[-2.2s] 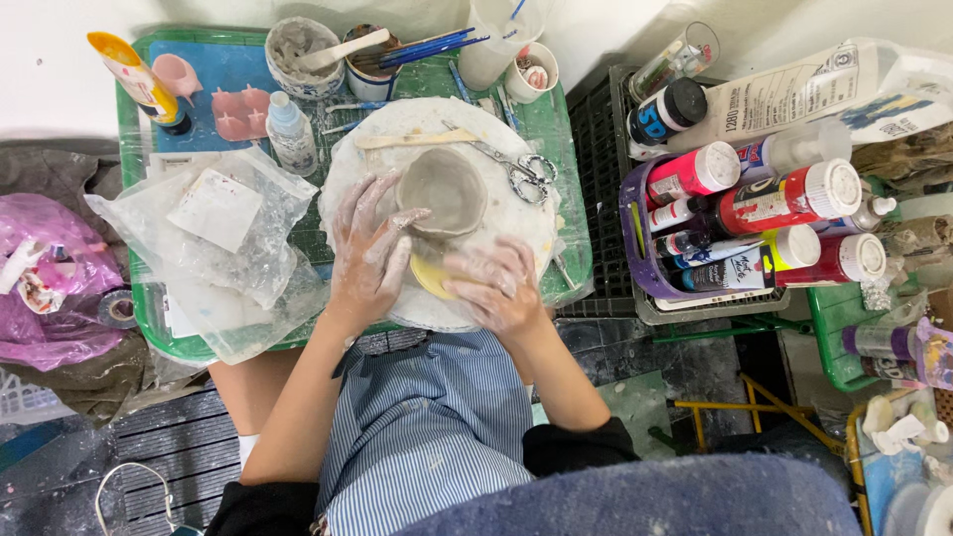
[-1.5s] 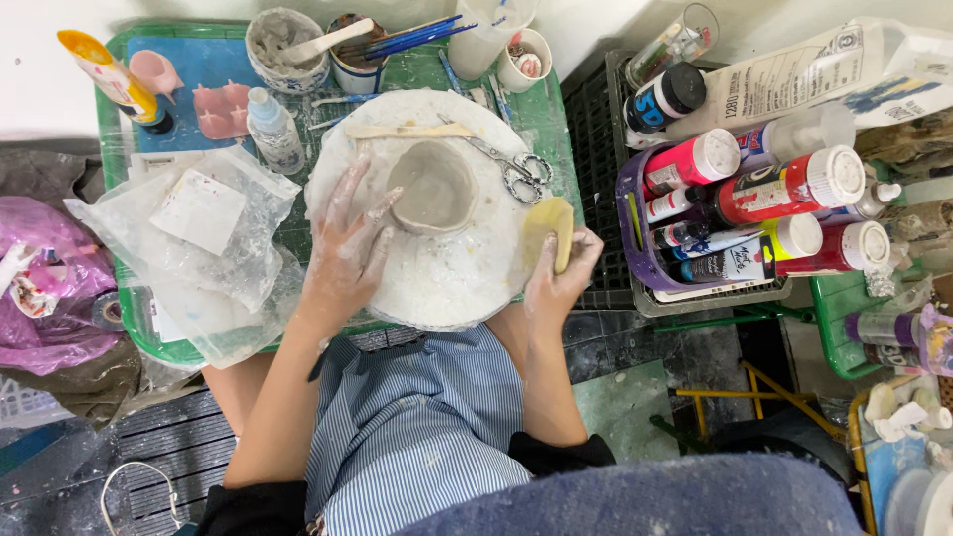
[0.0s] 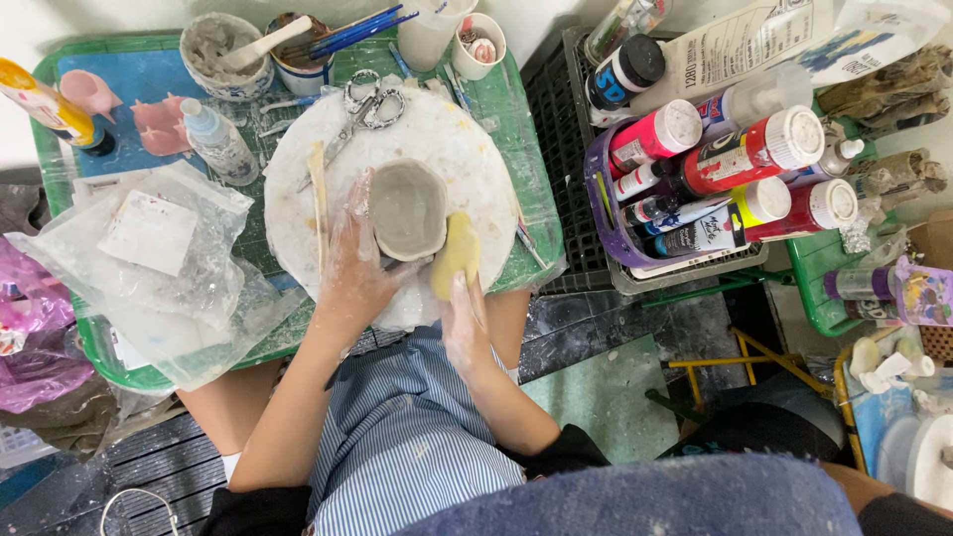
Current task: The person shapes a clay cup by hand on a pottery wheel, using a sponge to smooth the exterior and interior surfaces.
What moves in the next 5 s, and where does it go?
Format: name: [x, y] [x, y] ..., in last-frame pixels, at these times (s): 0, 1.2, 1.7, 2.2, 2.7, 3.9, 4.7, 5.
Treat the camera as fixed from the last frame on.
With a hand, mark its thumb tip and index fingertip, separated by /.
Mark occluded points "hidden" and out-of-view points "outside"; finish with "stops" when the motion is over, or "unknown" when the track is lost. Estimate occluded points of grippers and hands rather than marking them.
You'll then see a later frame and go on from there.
round yellow sponge: [456, 256] [483, 267] [479, 220] [453, 252] stops
small spray bottle with light blue top: [219, 143] [219, 143] [219, 143] [219, 143] [401, 303] hidden [474, 321] [391, 335]
grey clay cup: [407, 208] [408, 211] [378, 212] stops
round white pottery wheel: [390, 205] [399, 212] [387, 226] [375, 221] stops
left hand: [428, 262]/[364, 179] [426, 261]/[357, 173] [327, 253]/[285, 179] [209, 179]/[149, 135] [399, 323]/[338, 260] [360, 281]/[336, 245] [413, 338]/[383, 318] [396, 364]/[381, 323]
right hand: [462, 274]/[459, 242] [502, 282]/[487, 262] [479, 247]/[479, 196] [446, 299]/[462, 254] [370, 345]/[414, 265] [442, 293]/[420, 278] [435, 315]/[451, 308] [393, 385]/[412, 307]

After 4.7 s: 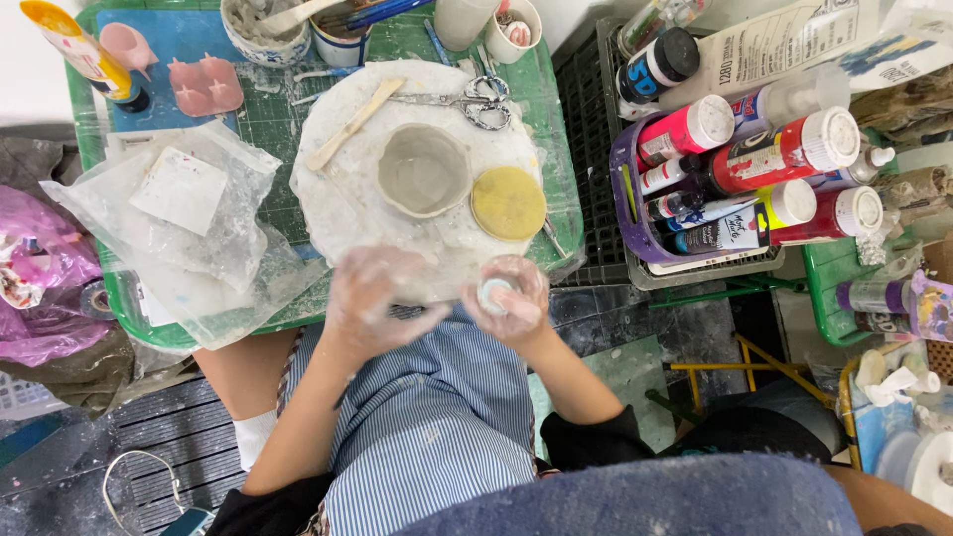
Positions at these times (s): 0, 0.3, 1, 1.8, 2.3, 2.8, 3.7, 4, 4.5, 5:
small spray bottle with light blue top: [499, 295] [418, 300] [257, 178] [265, 177] stops
left hand: [443, 304]/[417, 280] [426, 327]/[414, 285] [297, 187]/[227, 155] [387, 213]/[399, 179] [395, 217]/[401, 195] [395, 219]/[401, 198] [396, 220]/[406, 199] [393, 219]/[404, 190] [384, 225]/[381, 171] [408, 224]/[411, 201]
right hand: [463, 285]/[482, 277] [422, 347]/[447, 270] [409, 222]/[422, 205] [413, 227]/[424, 208] [426, 230]/[430, 206] [449, 231]/[446, 200] [438, 229]/[440, 206] [441, 235]/[441, 212] [414, 227]/[418, 205] [449, 218]/[448, 197]

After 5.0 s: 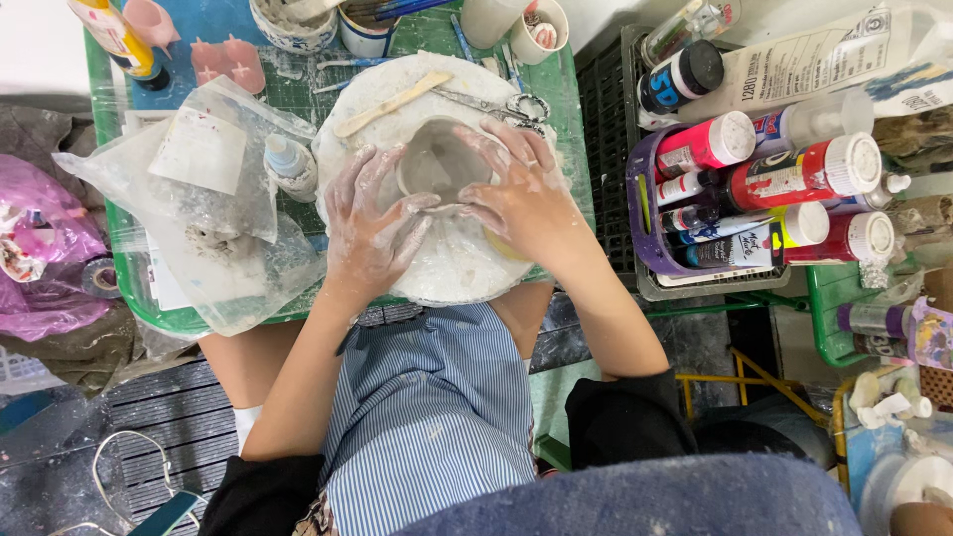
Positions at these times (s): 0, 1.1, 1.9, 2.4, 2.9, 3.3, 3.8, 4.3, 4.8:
left hand: [426, 223]/[432, 200] [450, 225]/[441, 208] [444, 224]/[431, 216] [443, 229]/[432, 216] [443, 232]/[433, 218] [446, 226]/[434, 214] [442, 225]/[437, 216] [446, 230]/[437, 203] [429, 223]/[427, 210]
right hand: [468, 219]/[468, 198] [460, 239]/[482, 192] [435, 254]/[456, 204] [431, 255]/[460, 202] [436, 256]/[468, 206] [468, 232]/[478, 204] [459, 217]/[461, 206] stops

